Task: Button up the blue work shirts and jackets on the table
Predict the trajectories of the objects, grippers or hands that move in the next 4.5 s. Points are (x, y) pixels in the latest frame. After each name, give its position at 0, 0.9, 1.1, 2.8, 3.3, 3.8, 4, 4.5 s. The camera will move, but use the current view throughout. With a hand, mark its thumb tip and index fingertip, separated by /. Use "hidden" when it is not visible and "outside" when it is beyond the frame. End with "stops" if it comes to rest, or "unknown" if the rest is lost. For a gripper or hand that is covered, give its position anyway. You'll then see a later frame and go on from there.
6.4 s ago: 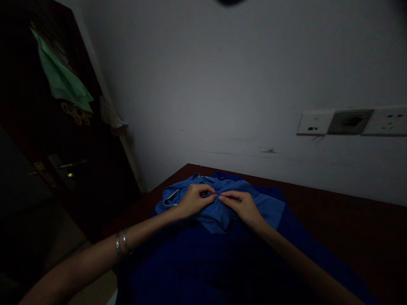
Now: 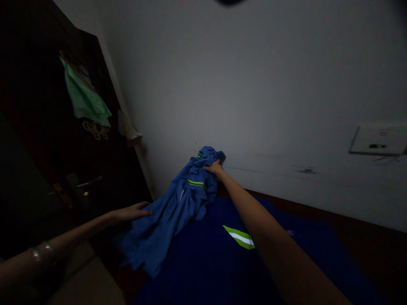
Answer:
light blue work shirt: (178, 206) outside stops
dark blue work jacket with reflective stripe: (226, 267) (244, 276) (246, 278) hidden (237, 265) (239, 276) (239, 283) (247, 298)
right hand: (203, 169)/(213, 160) (273, 221)/(271, 200) (283, 221)/(276, 203) unknown

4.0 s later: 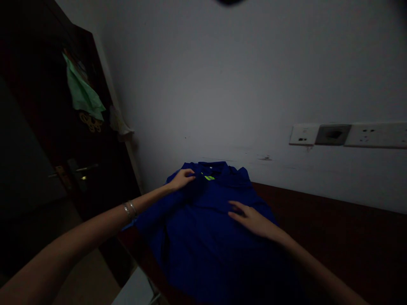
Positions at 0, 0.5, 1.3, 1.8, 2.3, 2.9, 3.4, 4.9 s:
dark blue work jacket with reflective stripe: (211, 225) (215, 230) (220, 228) (219, 228) (219, 227) (219, 223) (211, 220) (218, 210)
left hand: (196, 181)/(196, 179) (217, 219)/(222, 221) (209, 222)/(212, 219) (218, 206)/(221, 200) (201, 222)/(208, 216) (218, 190)/(226, 189) (239, 162)/(240, 157) (226, 183)/(225, 187)
right hand: (232, 213)/(229, 202) (241, 223)/(242, 209) (308, 197)/(307, 192) (312, 210)/(307, 202) (308, 208)/(308, 201) (229, 188)/(227, 187) (229, 184)/(229, 188) (227, 183)/(226, 184)

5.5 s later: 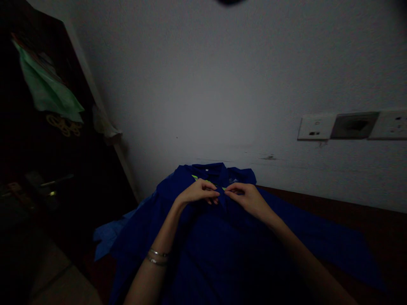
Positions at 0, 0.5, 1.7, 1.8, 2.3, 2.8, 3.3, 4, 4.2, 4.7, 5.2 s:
left hand: (221, 195)/(220, 199) (224, 191)/(226, 185) (226, 179)/(223, 177) (227, 180)/(224, 178) (211, 171)/(210, 170) (216, 186)/(215, 190) (216, 180)/(216, 183) (216, 185)/(216, 188) (214, 182)/(215, 184) (218, 184)/(216, 186) (221, 178)/(218, 182)
right hand: (227, 192)/(224, 193) (229, 192)/(226, 192) (228, 183)/(227, 182) (228, 182)/(228, 182) (220, 189)/(221, 190) (217, 193)/(218, 195) (218, 191)/(218, 195) (216, 193)/(217, 193) (216, 194)/(216, 195) (216, 191)/(217, 192) (221, 187)/(222, 190)

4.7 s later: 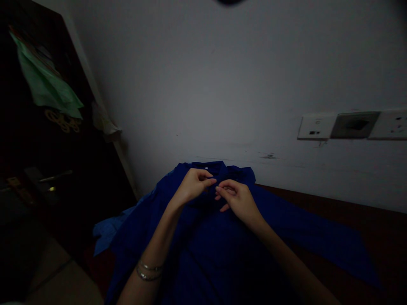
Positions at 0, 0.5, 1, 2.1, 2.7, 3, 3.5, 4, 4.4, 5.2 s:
left hand: (218, 181)/(216, 183) (221, 175)/(218, 179) (223, 179)/(222, 181) (226, 189)/(234, 187) (223, 182)/(225, 181) (220, 181)/(223, 181) (221, 182)/(220, 182) (220, 183)/(220, 185) (217, 179)/(218, 181) (218, 176)/(220, 178)
right hand: (216, 187)/(217, 189) (221, 184)/(222, 187) (224, 185)/(226, 188) (229, 177)/(228, 180) (226, 178)/(230, 186) (224, 179)/(230, 186) (225, 180)/(228, 186) (221, 184)/(228, 190) (219, 184)/(226, 189) (223, 180)/(220, 184)

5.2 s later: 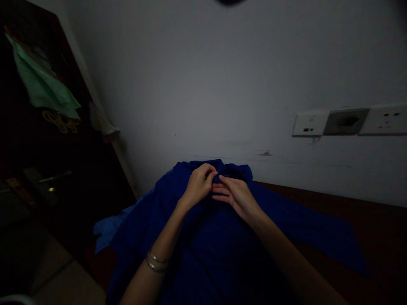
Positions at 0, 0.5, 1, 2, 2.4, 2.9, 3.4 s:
left hand: (214, 172)/(217, 175) (217, 175)/(217, 177) (217, 180)/(217, 183) (219, 186)/(224, 186) (219, 187)/(225, 187) (219, 187)/(225, 188) (220, 187)/(221, 186)
right hand: (220, 177)/(217, 180) (220, 180)/(218, 183) (226, 178)/(224, 177) (230, 176)/(225, 172) (228, 186)/(223, 184) (228, 188)/(223, 182) (226, 185)/(226, 182)

